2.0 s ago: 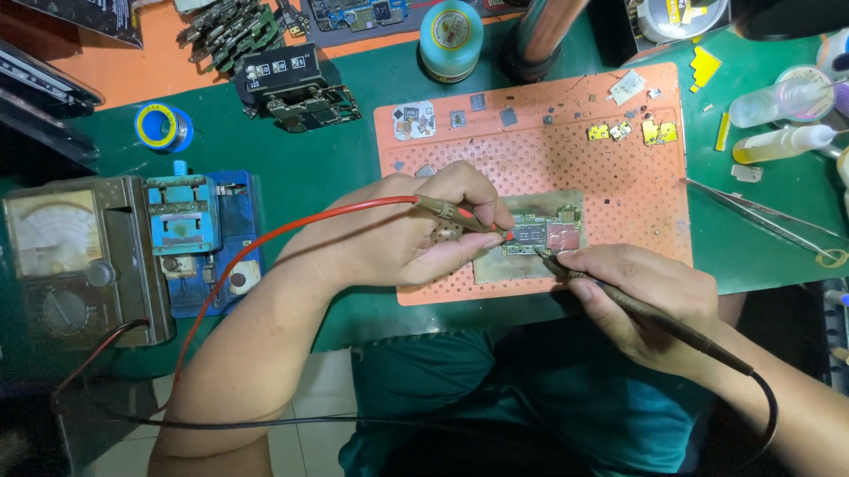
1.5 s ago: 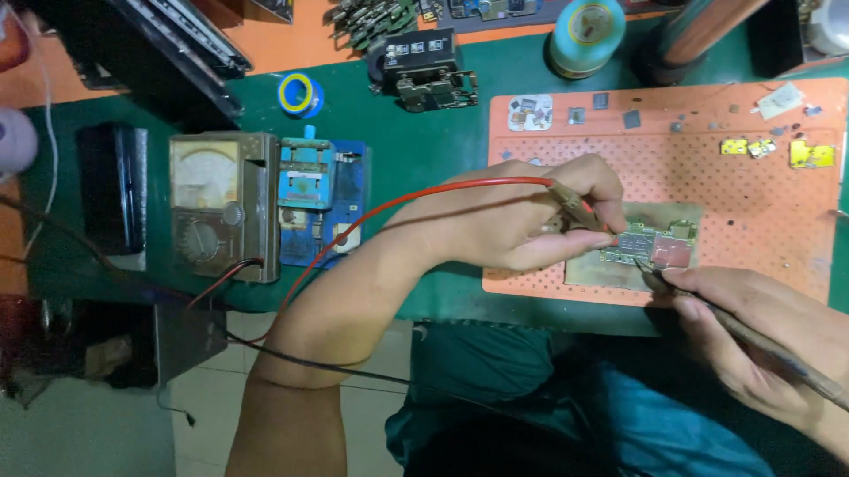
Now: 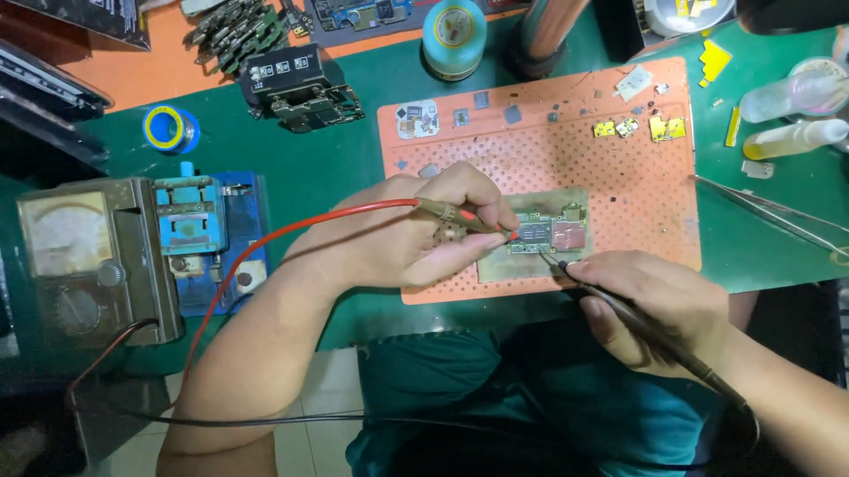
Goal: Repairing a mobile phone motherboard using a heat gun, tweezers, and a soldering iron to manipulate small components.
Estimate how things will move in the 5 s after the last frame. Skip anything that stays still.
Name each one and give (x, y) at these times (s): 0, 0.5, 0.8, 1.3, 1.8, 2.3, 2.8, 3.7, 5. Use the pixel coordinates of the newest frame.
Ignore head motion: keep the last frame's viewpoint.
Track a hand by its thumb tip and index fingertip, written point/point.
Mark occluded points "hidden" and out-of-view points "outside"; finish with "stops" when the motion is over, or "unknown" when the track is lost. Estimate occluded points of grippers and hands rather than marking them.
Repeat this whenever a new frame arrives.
red-lead multimeter probe: (463, 217) (468, 202) (484, 208) (492, 215) (492, 214) (492, 209) (489, 209) (482, 214) (289, 444)
black-lead multimeter probe: (642, 325) (638, 326) (638, 328) (642, 334) (642, 334) (643, 336) (651, 342) (655, 347) hidden
left hand: (489, 242)/(495, 216) (503, 242)/(497, 211) (499, 246)/(492, 216) (500, 249)/(505, 214) (500, 247)/(507, 213) (507, 247)/(502, 214) (507, 250)/(502, 216) (507, 258)/(512, 216) (298, 429)/(289, 427)
right hand: (591, 305)/(575, 273) (595, 313)/(578, 279) (591, 314)/(572, 278) (593, 315)/(574, 279) (590, 316)/(576, 280) (591, 317)/(573, 280) (601, 320)/(580, 287) (600, 323)/(580, 290) (582, 436)/(590, 392)

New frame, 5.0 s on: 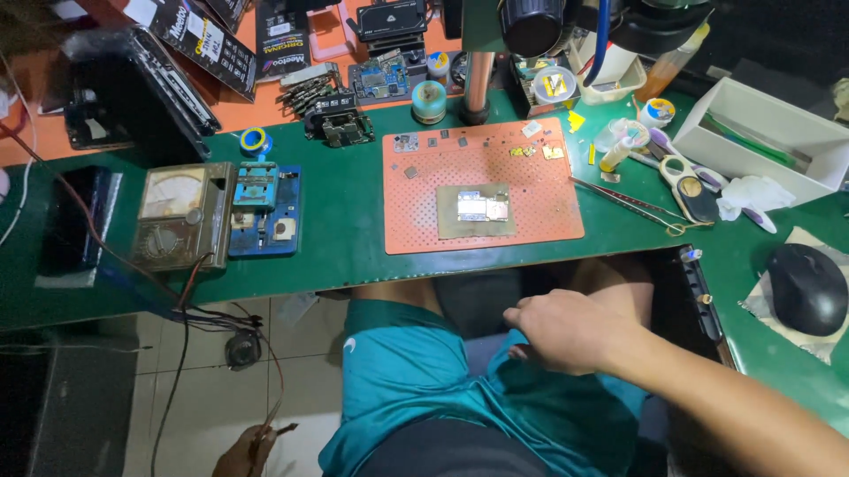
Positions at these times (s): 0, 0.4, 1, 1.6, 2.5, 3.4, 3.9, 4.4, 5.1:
green phone motherboard: (482, 207) (482, 207) (484, 204) (486, 212) (479, 189) (471, 185) stops
metal tweezers: (624, 200) (606, 190) (629, 188) (608, 203) (520, 264) (522, 264) (433, 169) (431, 234) (438, 241)
yellow flux bottle with white needle cap: (618, 152) (618, 152) (618, 152) (618, 152) (618, 152) (618, 152) (618, 152) (603, 198) (534, 237)
right hand: (512, 354)/(519, 327) (624, 218)/(632, 211) (613, 198)/(619, 180) (571, 193)/(581, 181) (516, 245)/(500, 225) (524, 240)/(512, 225) (613, 150)/(653, 130) (587, 196)/(607, 182) (532, 243)/(533, 219)

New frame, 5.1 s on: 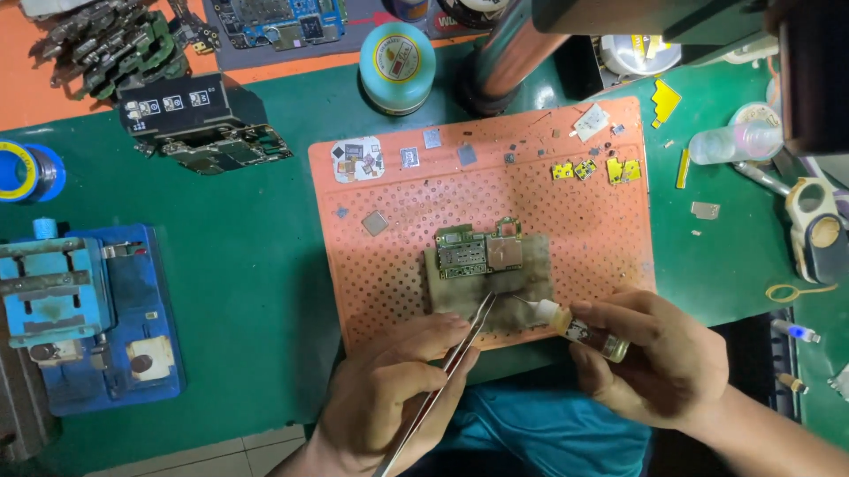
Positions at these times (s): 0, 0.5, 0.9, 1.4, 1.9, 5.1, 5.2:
metal tweezers: (438, 386) (435, 379) (429, 380) (425, 380) (428, 379) (411, 366) (408, 361)
yellow flux bottle with white needle cap: (581, 331) (567, 332) (565, 328) (562, 328) (563, 327) (766, 181) (766, 181)
left hand: (479, 368)/(435, 379) (479, 371)/(428, 374) (474, 366)/(427, 367) (470, 362)/(425, 364) (471, 363)/(427, 364) (458, 368)/(425, 357) (455, 362)/(419, 357)
right hand: (582, 350)/(585, 310) (567, 351)/(571, 311) (565, 348)/(568, 308) (563, 347)/(566, 309) (568, 345)/(570, 306) outside outside

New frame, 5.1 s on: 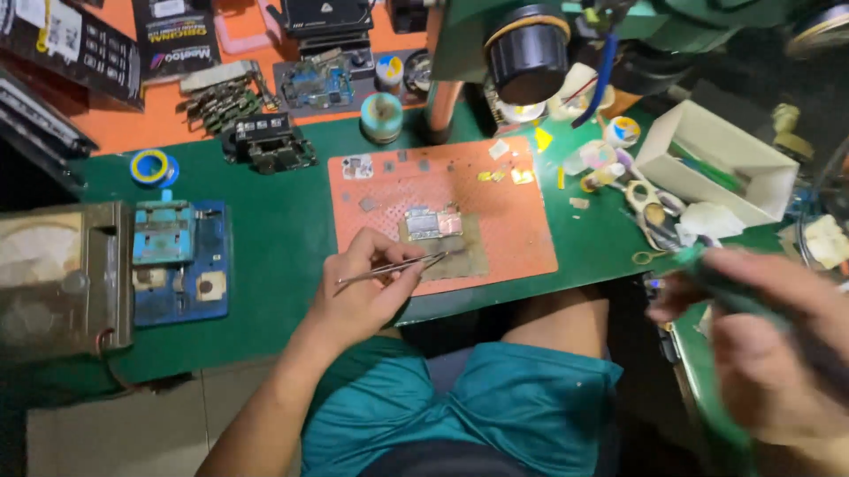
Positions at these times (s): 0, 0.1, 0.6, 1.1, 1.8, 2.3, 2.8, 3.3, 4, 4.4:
green and black soldering iron: (756, 305) (620, 324) (538, 287) (525, 283) (527, 284) (520, 284) (522, 286) (523, 284) (532, 285) (530, 285)
left hand: (418, 271)/(397, 263) (416, 270)/(393, 262) (413, 258)/(399, 241) (404, 256)/(396, 238) (403, 257)/(389, 239) (403, 261)/(389, 240) (406, 260)/(390, 239) (407, 257)/(390, 238) stops
right hand: (666, 322)/(646, 263) (588, 321)/(576, 279) (508, 291)/(502, 275) (512, 288)/(501, 277) (506, 291)/(505, 271) (499, 291)/(495, 270) (503, 292)/(500, 270) (503, 291)/(499, 269) (512, 291)/(509, 271) (511, 290)/(507, 270)

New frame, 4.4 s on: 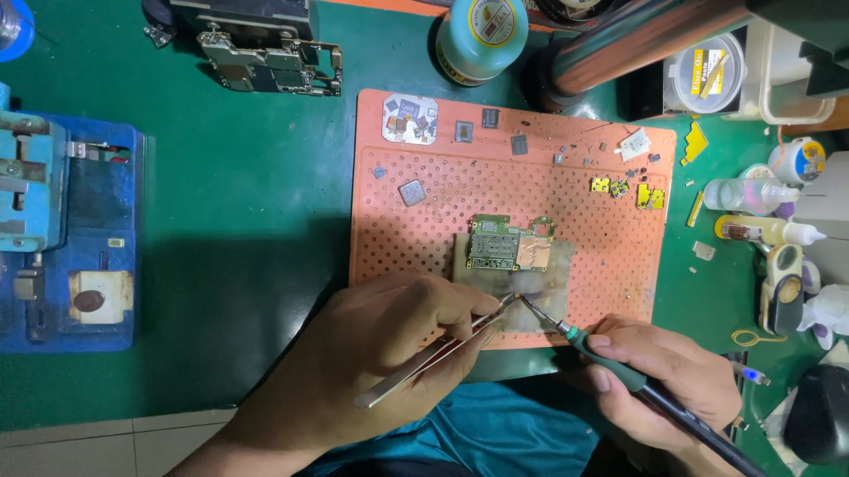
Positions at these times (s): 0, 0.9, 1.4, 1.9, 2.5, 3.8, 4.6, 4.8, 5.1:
left hand: (490, 336)/(485, 312) (485, 333)/(474, 322) (485, 336)/(480, 317) (486, 334)/(483, 312) (486, 331)/(483, 312) (490, 333)/(472, 320) (480, 343)/(483, 324) (492, 352)/(472, 334) (492, 341)/(489, 320)

